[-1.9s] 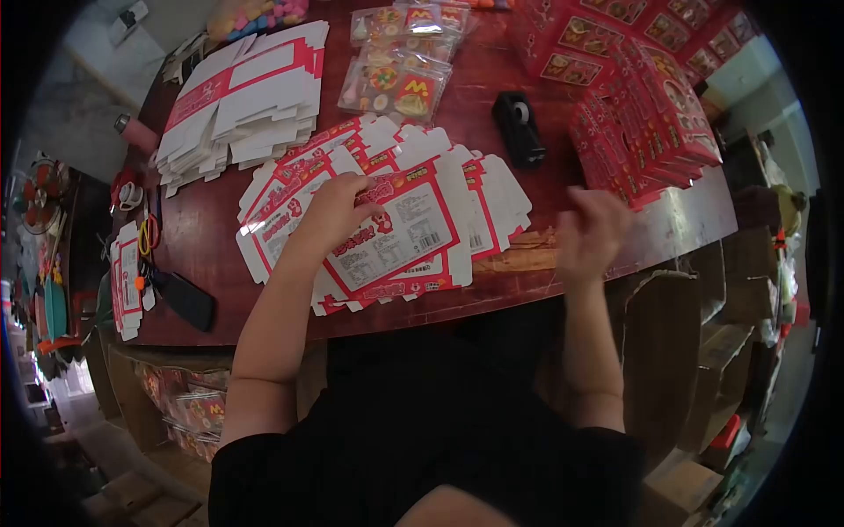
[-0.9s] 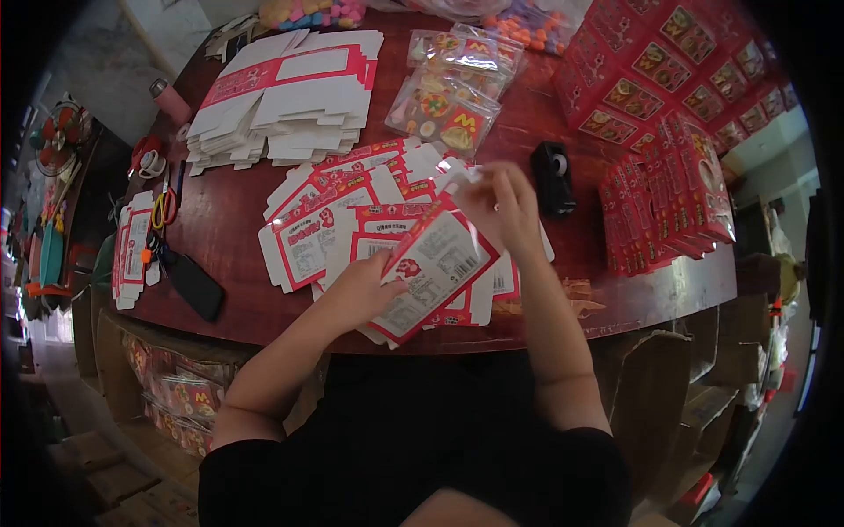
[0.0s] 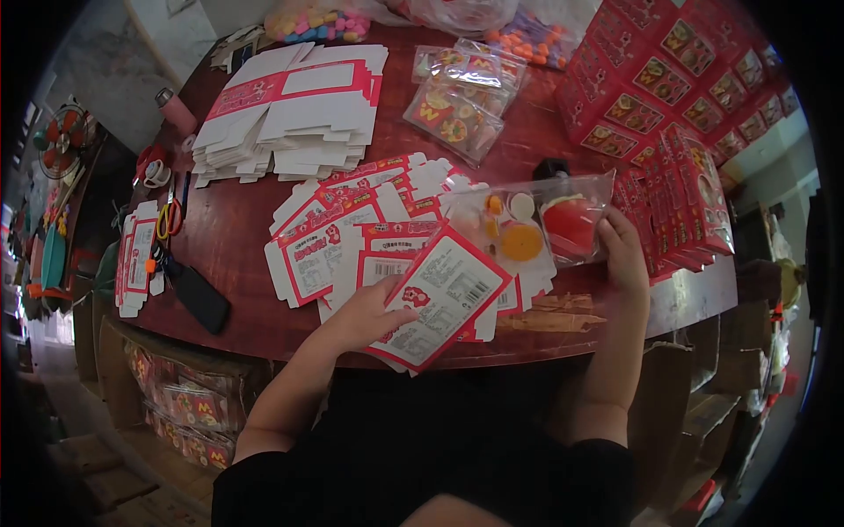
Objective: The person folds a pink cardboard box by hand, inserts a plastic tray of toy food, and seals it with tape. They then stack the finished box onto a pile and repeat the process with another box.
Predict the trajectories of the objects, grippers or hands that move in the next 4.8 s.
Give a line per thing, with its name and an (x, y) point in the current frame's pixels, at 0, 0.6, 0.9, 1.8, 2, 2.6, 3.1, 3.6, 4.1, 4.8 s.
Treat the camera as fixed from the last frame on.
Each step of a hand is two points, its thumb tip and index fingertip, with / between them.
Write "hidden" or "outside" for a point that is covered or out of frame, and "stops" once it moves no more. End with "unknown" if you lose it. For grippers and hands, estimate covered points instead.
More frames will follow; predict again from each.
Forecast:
pink cardboard toy box: (438, 298) (466, 317) (471, 327) (452, 319) (453, 320) (448, 321) (449, 325) (451, 313) (486, 268) (454, 342)
clear tray of toy food: (531, 223) (579, 237) (546, 233) hidden hidden hidden hidden hidden hidden hidden
left hand: (415, 311)/(405, 281) (436, 306)/(439, 299) (442, 320)/(436, 305) (441, 261)/(443, 259) (438, 261)/(441, 260) (443, 256)/(435, 240) (439, 285)/(442, 264) (420, 266)/(424, 247) (434, 286)/(389, 214) (427, 277)/(422, 263)
right hand: (600, 221)/(588, 212) (579, 256)/(591, 226) (587, 218)/(588, 194) (485, 258)/(479, 253) (481, 257)/(469, 255) (475, 263)/(479, 254) (489, 257)/(486, 256) (534, 257)/(517, 236) (518, 281)/(515, 251) (499, 283)/(495, 275)

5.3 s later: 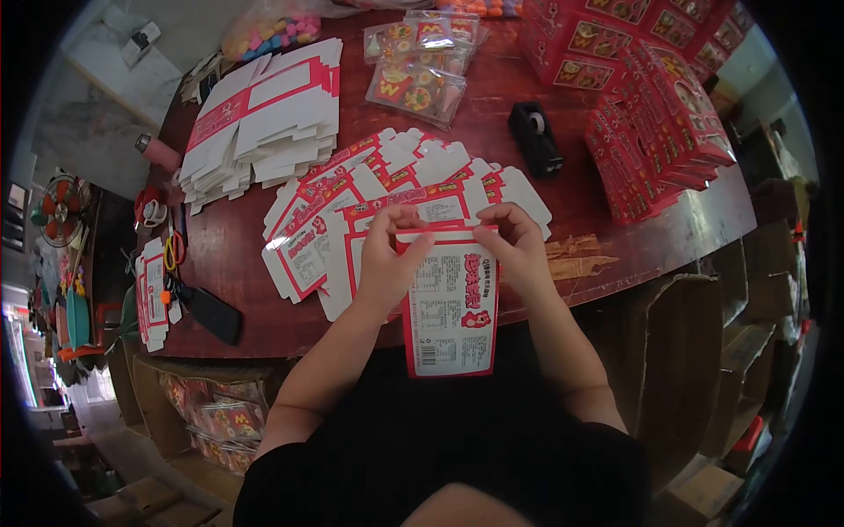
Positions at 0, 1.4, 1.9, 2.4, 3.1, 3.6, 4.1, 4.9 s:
pink cardboard toy box: (450, 303) (425, 276) (408, 273) (406, 278) (411, 296) (410, 271) (385, 221) (412, 212)
left hand: (430, 229)/(419, 219) (375, 211)/(382, 211) (345, 209)/(359, 209) (345, 213)/(359, 212) (431, 224)/(428, 223) (359, 200)/(369, 197) (311, 223)/(307, 215) (337, 224)/(330, 214)
right hand: (478, 229)/(481, 223) (567, 153)/(567, 145) (554, 154)/(554, 151) (550, 169)/(549, 172) (451, 250)/(428, 195) (548, 144)/(551, 132) (560, 149)/(560, 150) (493, 232)/(496, 186)

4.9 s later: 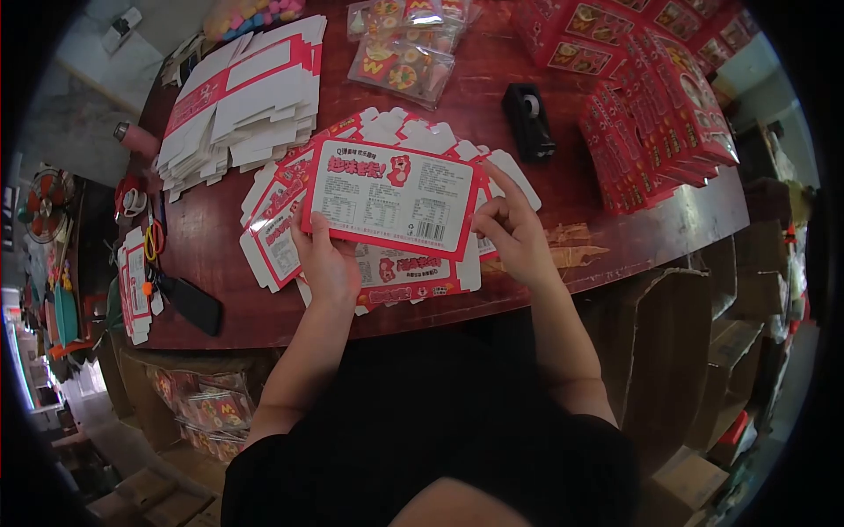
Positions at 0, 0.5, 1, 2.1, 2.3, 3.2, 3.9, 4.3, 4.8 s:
pink cardboard toy box: (393, 198) (404, 205) (457, 208) (704, 93) stops
pink cardboard toy box: (402, 267) (402, 267) (402, 267) (402, 267) (402, 267) (396, 249) (488, 110) (462, 197) (412, 289)
left hand: (312, 212)/(306, 201) (314, 216)/(315, 201) (442, 277)/(453, 270) (401, 269)/(401, 203) (400, 267)/(402, 204) (380, 228)/(365, 194) (315, 242)/(293, 226) (375, 238)/(390, 187) (409, 293)/(407, 289)
right hand: (479, 223)/(484, 173) (482, 214)/(476, 180) (500, 261)/(527, 179) (757, 144)/(756, 136) (765, 160)/(773, 158) (431, 258)/(424, 208) (534, 131)/(534, 117) (499, 226)/(503, 196) (455, 276)/(474, 251)

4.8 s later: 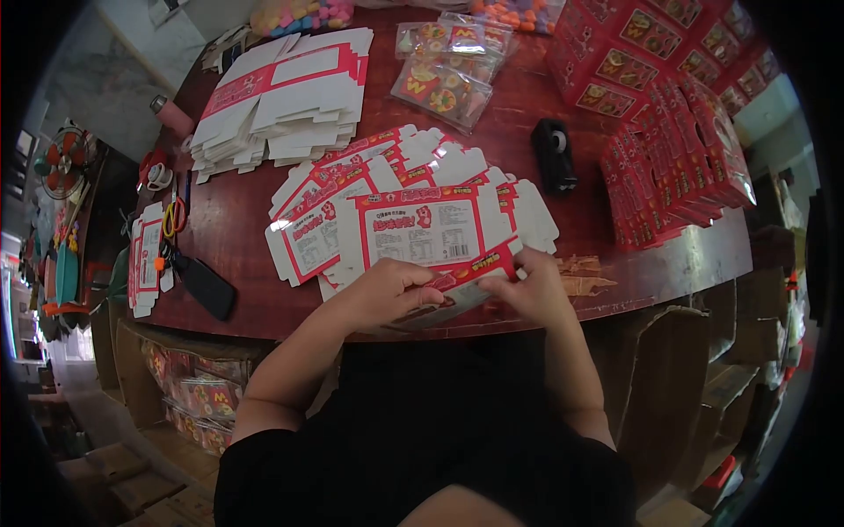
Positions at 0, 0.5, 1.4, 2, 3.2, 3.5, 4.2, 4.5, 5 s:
pink cardboard toy box: (446, 290) (431, 293) (429, 248) (431, 244) (456, 279) (447, 275) (442, 285) (438, 285) (432, 286)
clear tray of toy food: (439, 40) (439, 40) (436, 42) (500, 60) (524, 169) (466, 193) hidden hidden hidden
left hand: (437, 297)/(433, 295) (441, 295)/(433, 263) (414, 253)/(409, 239) (411, 249)/(403, 225) (425, 266)/(428, 254) (411, 266)/(417, 254) (425, 232)/(422, 223) (415, 225)/(414, 220) (421, 214)/(413, 202)
right hand: (481, 286)/(500, 266) (459, 271)/(468, 264) (476, 59)/(480, 48) (585, 48)/(585, 55) (553, 158)/(552, 126) (499, 188)/(488, 180) (489, 217)/(473, 210) (478, 216)/(467, 205) (459, 221)/(464, 215)

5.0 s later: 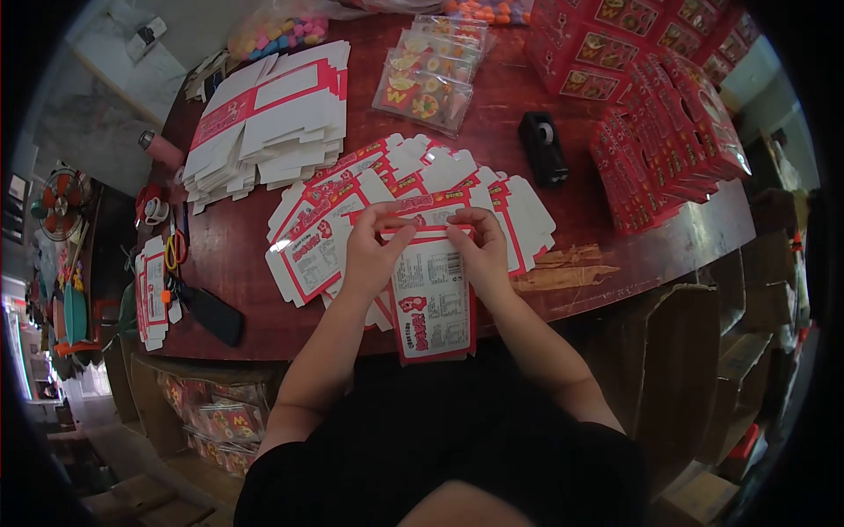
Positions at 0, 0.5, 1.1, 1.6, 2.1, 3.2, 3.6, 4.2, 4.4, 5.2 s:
pink cardboard toy box: (431, 295) (428, 300) (482, 219) (459, 280) (456, 311) (464, 318) (460, 313) (418, 279) stops
left hand: (412, 226)/(404, 214) (403, 253)/(403, 240) (418, 264)/(365, 203) (443, 279)/(416, 241) (420, 259)/(417, 235) (433, 248)/(436, 247) (434, 252)/(432, 246) (366, 217)/(374, 216) (354, 223)/(364, 222) (371, 214)/(381, 216)
right hand: (451, 227)/(456, 220) (457, 248)/(449, 241) (497, 267)/(492, 237) (473, 257)/(515, 200) (484, 252)/(483, 240) (490, 239)/(492, 239) (489, 243)/(484, 239) (566, 162)/(566, 160) (561, 164)/(561, 164) (553, 187)/(552, 184)

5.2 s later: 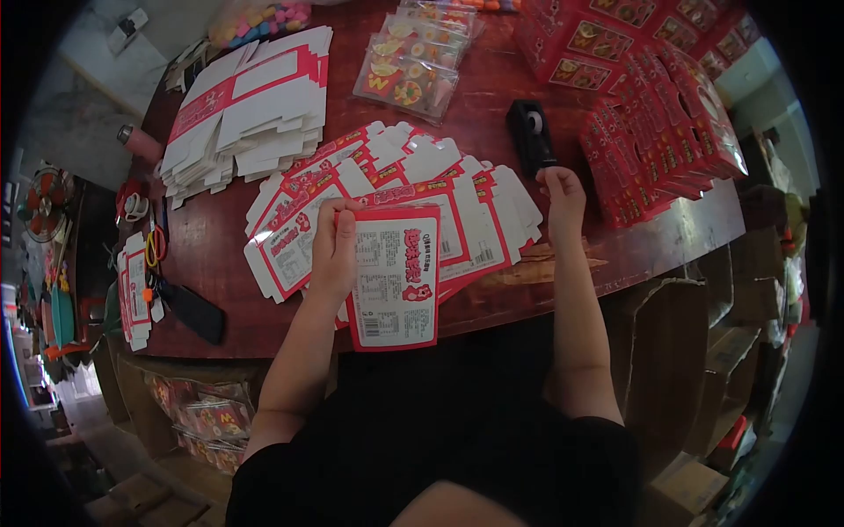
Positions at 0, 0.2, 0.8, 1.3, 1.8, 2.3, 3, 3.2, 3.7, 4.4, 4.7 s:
pink cardboard toy box: (394, 278) (392, 288) (409, 292) (392, 256) (369, 239) (359, 213) (373, 215) (377, 217) (481, 198) (710, 95) (713, 96)
left hand: (347, 210)/(359, 211) (383, 211)/(391, 216) (420, 221)/(423, 222) (320, 187)/(341, 186) (282, 199)/(300, 189) (266, 204)/(275, 199) (277, 211)/(293, 197) (281, 211)/(297, 197) (478, 291)/(484, 279) (408, 256)/(408, 245) (406, 256)/(406, 245)
right hand: (540, 178)/(540, 175) (492, 224)/(485, 184) (443, 220)/(420, 202) (552, 150)/(553, 145) (555, 162)/(552, 163) (473, 242)/(475, 202) (435, 250)/(449, 201) (451, 248)/(447, 204) (551, 232)/(561, 193) (748, 139)/(749, 144) (753, 142)/(748, 144)

